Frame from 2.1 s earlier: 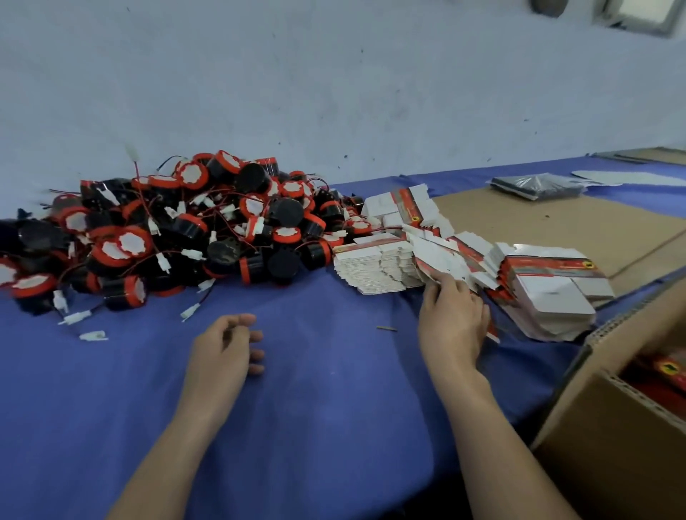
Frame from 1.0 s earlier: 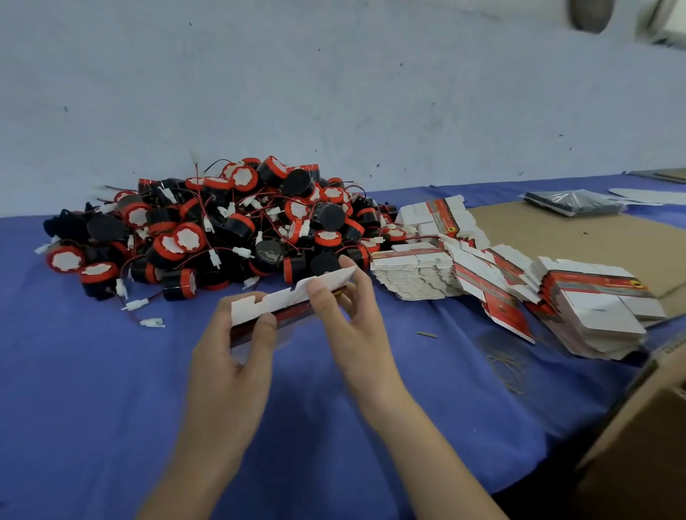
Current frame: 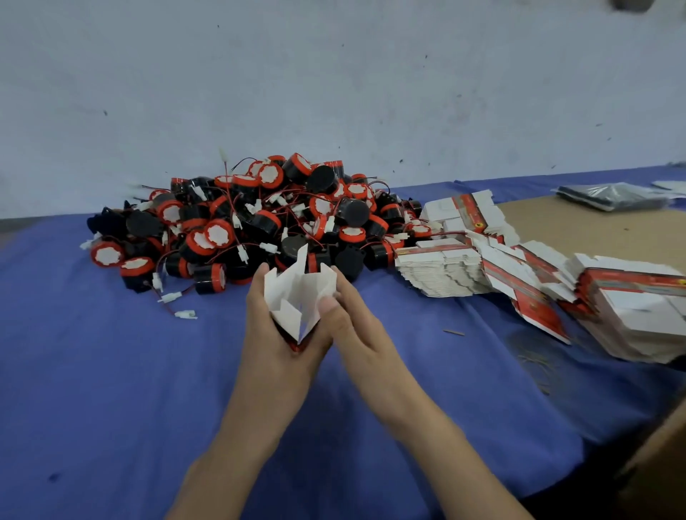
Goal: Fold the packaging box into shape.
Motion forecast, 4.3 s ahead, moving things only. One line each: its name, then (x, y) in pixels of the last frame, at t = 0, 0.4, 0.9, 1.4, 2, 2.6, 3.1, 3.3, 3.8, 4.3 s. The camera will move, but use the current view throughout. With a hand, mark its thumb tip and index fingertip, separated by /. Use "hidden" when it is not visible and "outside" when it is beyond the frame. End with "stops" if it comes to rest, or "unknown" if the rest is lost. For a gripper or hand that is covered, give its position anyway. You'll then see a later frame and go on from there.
red and white packaging box: (299, 308) (310, 329) (316, 310) (292, 327) (300, 341) (306, 357) (332, 332) (331, 334) (327, 341) (332, 342)
left hand: (338, 320)/(277, 262) (312, 309)/(310, 287) (313, 294)/(311, 266) (310, 305)/(303, 275) (293, 297)/(312, 283) (304, 333)/(305, 323) (280, 282)/(315, 274) (301, 291)/(329, 295) (320, 314)/(325, 299) (327, 330)/(322, 300)
right hand: (318, 299)/(313, 264) (349, 275)/(322, 267) (324, 302)/(326, 261) (308, 312)/(307, 271) (310, 316)/(301, 316) (307, 345)/(290, 304) (345, 323)/(329, 300) (345, 324)/(330, 303) (329, 310)/(326, 282) (293, 342)/(303, 290)

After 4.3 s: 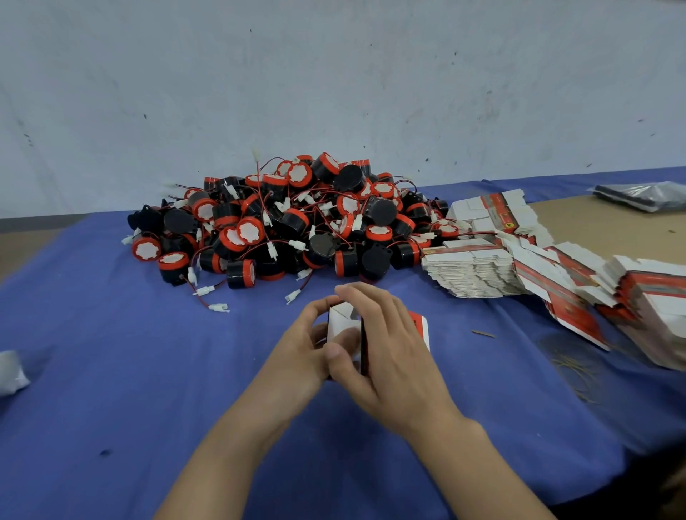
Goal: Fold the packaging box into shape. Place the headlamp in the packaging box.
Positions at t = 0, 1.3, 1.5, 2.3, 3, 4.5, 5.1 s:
red and white packaging box: (364, 338) (319, 328) (319, 328) (317, 344) stops
red and black headlamp with wire: (240, 273) (240, 273) (240, 273) (243, 269) (208, 261) (367, 313) (352, 277)
left hand: (358, 326)/(353, 296) (321, 380)/(343, 353) (343, 336)/(351, 315) (259, 265)/(228, 264) (203, 256)/(213, 254) (380, 235)/(390, 257) (289, 227)/(309, 239)
right hand: (328, 335)/(337, 286) (388, 322)/(390, 266) (389, 325)/(390, 269) (317, 306)/(353, 256) (356, 297)/(379, 250) (350, 320)/(350, 269) (335, 287)/(365, 245)

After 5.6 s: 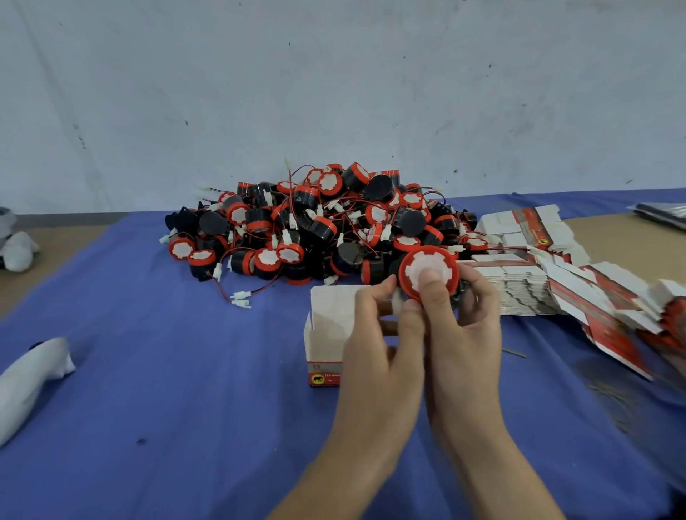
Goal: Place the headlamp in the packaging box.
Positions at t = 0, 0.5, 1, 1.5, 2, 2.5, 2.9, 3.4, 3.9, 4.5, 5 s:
red and white packaging box: (331, 348) (331, 348) (340, 350) (346, 323) (340, 328) (357, 334) (352, 340) stops
red and black headlamp with wire: (429, 276) (370, 277) (323, 282) (344, 304) (347, 334) (358, 337) stops
left hand: (416, 295)/(417, 281) (355, 281)/(351, 282) (305, 284)/(301, 281) (326, 306)/(319, 299) (339, 328)/(331, 327) (336, 336)/(331, 345) (327, 343)/(328, 337) (330, 298)/(330, 298) (321, 343)/(332, 335) (326, 360)/(341, 321) (346, 351)/(350, 331)
right hand: (435, 277)/(450, 260) (452, 274)/(429, 247) (342, 375)/(381, 297) (346, 349)/(372, 294) (335, 355)/(350, 320) (357, 325)/(364, 313) (355, 332)/(364, 323) (353, 333)/(363, 318) (353, 333)/(360, 321) (379, 327)/(367, 324) (382, 336)/(363, 321)

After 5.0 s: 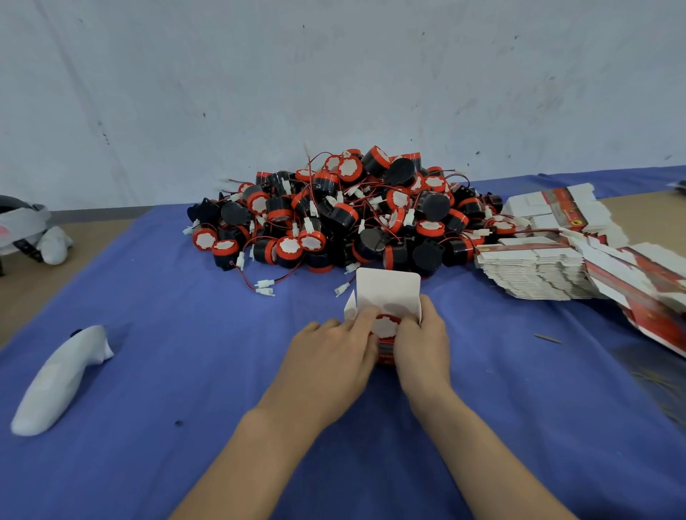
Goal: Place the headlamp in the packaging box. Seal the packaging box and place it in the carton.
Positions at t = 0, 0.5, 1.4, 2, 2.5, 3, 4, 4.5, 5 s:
red and white packaging box: (385, 328) (377, 334) (381, 344) stops
left hand: (374, 337)/(377, 317) (335, 305)/(341, 299) (356, 323)/(369, 314) (347, 323)/(377, 324) (368, 347)/(377, 327) (366, 349)/(376, 333) (369, 340)/(373, 331) (365, 357)/(377, 339) (366, 357)/(381, 337)
right hand: (409, 322)/(390, 307) (409, 282)/(384, 283) (397, 318)/(386, 319) (404, 329)/(384, 313) (394, 349)/(375, 329) (395, 345)/(377, 327) (399, 343)/(376, 323) (400, 361)/(381, 326) (402, 361)/(380, 327)

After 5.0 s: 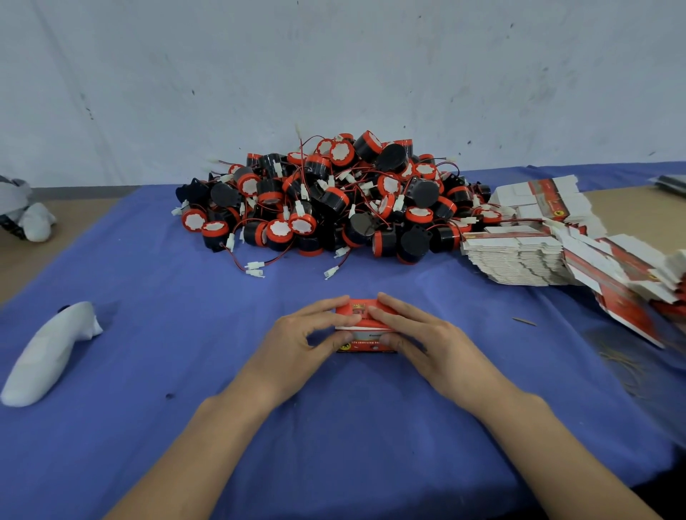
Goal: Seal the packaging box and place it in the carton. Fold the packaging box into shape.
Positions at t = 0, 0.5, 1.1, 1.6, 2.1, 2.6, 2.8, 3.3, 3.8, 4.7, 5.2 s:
red and white packaging box: (366, 326) (365, 326) (368, 324) (383, 296) (436, 298) (524, 341) outside hidden hidden hidden hidden
left hand: (353, 334)/(367, 315) (351, 335)/(361, 324) (365, 333)/(364, 330) (373, 265)/(382, 275) (405, 256)/(430, 276) (472, 302)/(506, 307) outside outside (418, 262)/(431, 264) (431, 254)/(417, 229) (490, 254)/(491, 241)
right hand: (387, 339)/(367, 307) (381, 336)/(367, 314) (383, 337)/(368, 319) (388, 277)/(382, 282) (465, 265)/(435, 280) (631, 330)/(590, 314) outside (674, 378)/(670, 345) (448, 333)/(429, 349) (486, 269)/(472, 258) (530, 273)/(518, 273)

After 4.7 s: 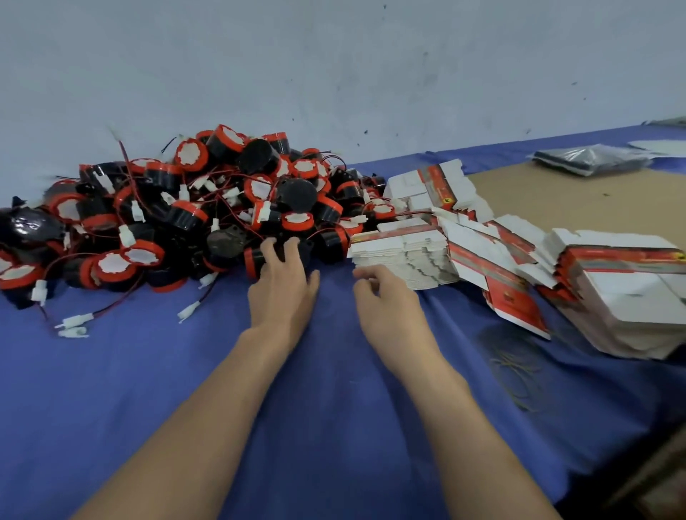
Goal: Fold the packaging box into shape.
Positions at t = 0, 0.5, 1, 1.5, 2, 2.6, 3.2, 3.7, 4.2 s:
red and white packaging box: (393, 234) (400, 235) (405, 244) (284, 272) (189, 333) (169, 345) (190, 343) (138, 346) (117, 367)
left hand: (313, 268)/(293, 240) (375, 259)/(377, 243) (374, 258)/(368, 260) (267, 328)/(278, 337) (63, 348)/(98, 339) (144, 364)/(142, 330) (191, 388)/(146, 318) (211, 393)/(119, 290) (112, 374)/(133, 309)
right hand: (365, 282)/(352, 269) (411, 280)/(397, 283) (418, 283)/(406, 296) (334, 283)/(329, 295) (243, 314)/(214, 320) (197, 312)/(216, 274) (187, 323)/(239, 261) (138, 385)/(136, 286) (227, 271)/(198, 267)

